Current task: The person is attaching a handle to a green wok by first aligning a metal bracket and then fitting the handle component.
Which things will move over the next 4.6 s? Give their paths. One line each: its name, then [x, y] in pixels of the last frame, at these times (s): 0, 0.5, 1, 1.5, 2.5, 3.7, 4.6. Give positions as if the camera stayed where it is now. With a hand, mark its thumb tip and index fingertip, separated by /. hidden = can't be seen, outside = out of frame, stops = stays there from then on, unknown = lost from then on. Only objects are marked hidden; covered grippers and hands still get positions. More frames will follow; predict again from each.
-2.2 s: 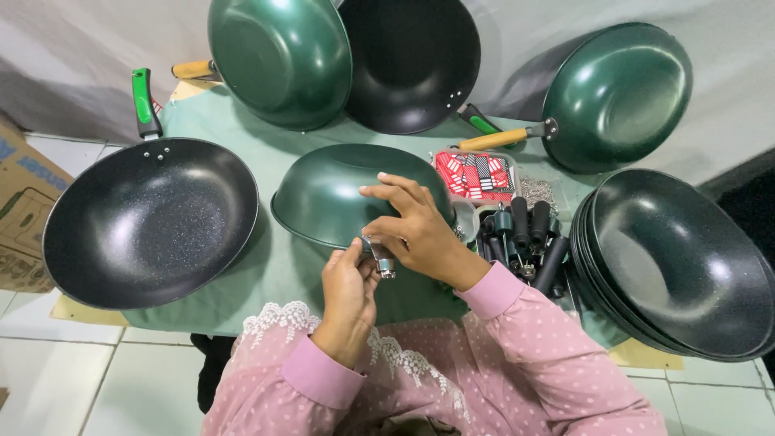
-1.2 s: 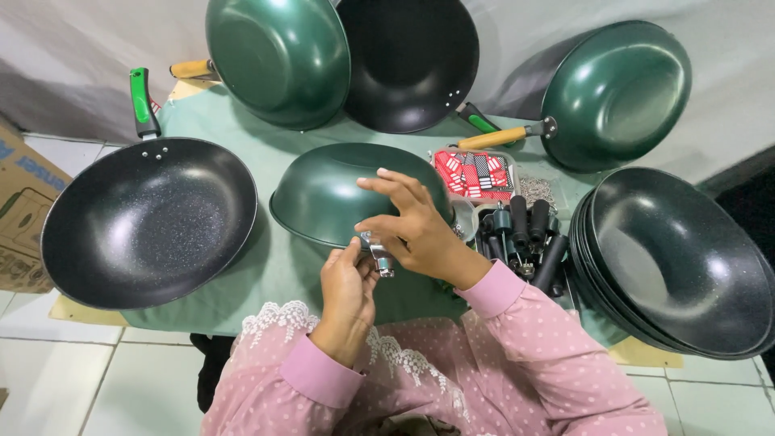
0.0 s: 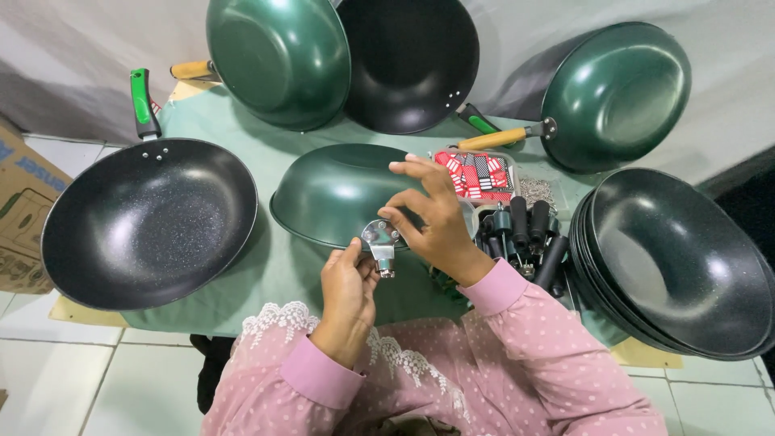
right hand: [379, 208]/[390, 206] [372, 222]/[364, 218] [365, 231]/[365, 234] [372, 219]/[383, 219] [363, 236]/[368, 235] [368, 235]/[363, 239] [364, 227]/[378, 225]

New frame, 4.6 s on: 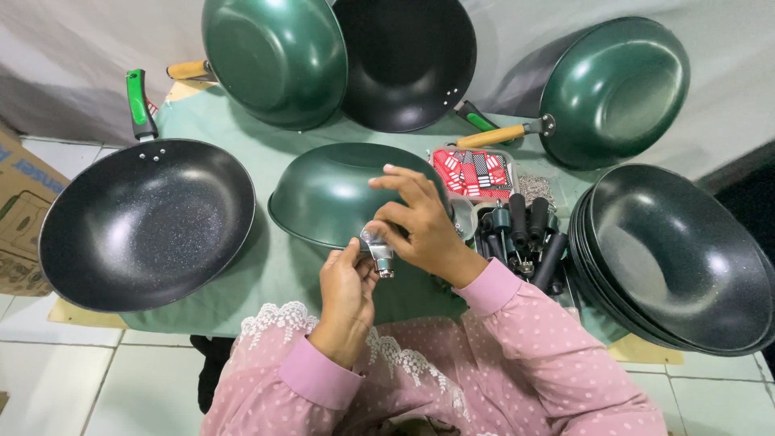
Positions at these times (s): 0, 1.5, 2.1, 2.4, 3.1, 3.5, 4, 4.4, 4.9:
right hand: [363, 226]/[377, 224] [359, 239]/[370, 232] [366, 226]/[364, 226] [362, 233]/[363, 233] [359, 238]/[368, 233] [358, 238]/[370, 231] [359, 240]/[372, 232] [360, 238]/[372, 233] [367, 221]/[378, 218]

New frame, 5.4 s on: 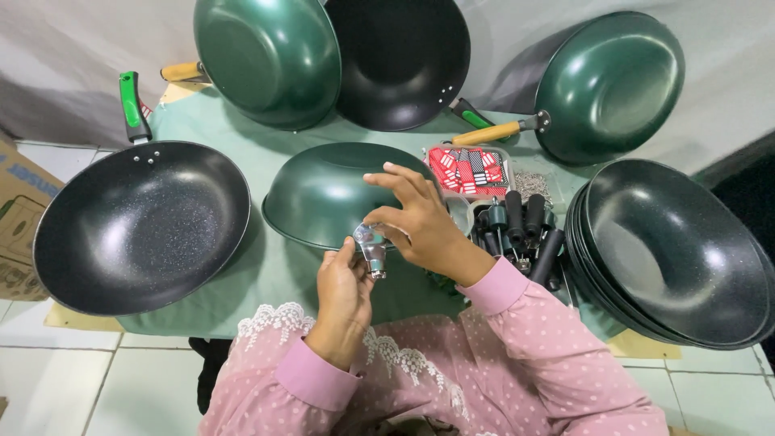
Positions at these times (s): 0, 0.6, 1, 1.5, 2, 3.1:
green wok with black interior: [351, 196] [350, 195] [352, 195] [352, 195] [351, 191] [355, 177]
left hand: [352, 238]/[350, 249] [353, 237]/[350, 244] [354, 236]/[350, 248] [350, 237]/[349, 249] [345, 229]/[347, 241] [331, 222]/[354, 210]
right hand: [371, 225]/[370, 225] [375, 214]/[381, 207] [382, 238]/[390, 230] [376, 228]/[381, 223] [415, 253]/[374, 188] [412, 215]/[422, 202]

